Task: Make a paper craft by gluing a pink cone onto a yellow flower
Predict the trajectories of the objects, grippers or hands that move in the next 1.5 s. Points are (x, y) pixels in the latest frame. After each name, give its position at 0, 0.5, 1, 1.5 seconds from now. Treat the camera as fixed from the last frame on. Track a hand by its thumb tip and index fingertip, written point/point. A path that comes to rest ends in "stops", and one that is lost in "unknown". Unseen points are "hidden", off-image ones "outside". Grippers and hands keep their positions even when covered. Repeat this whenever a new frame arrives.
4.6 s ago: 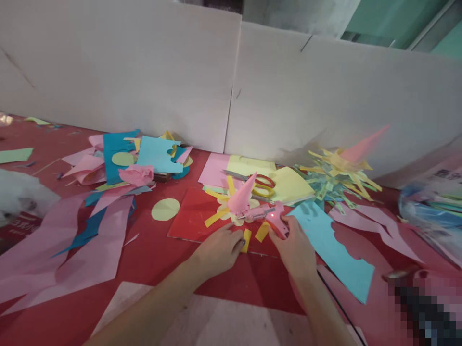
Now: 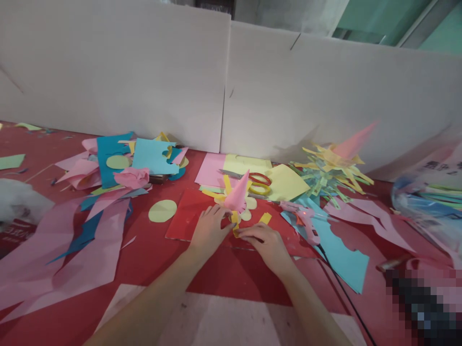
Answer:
left hand: (232, 224)/(231, 218) (233, 224)/(234, 217) (245, 240)/(242, 219) (250, 251)/(241, 222)
right hand: (244, 237)/(238, 237) (243, 236)/(239, 235) (262, 222)/(258, 223) (262, 222)/(256, 224)

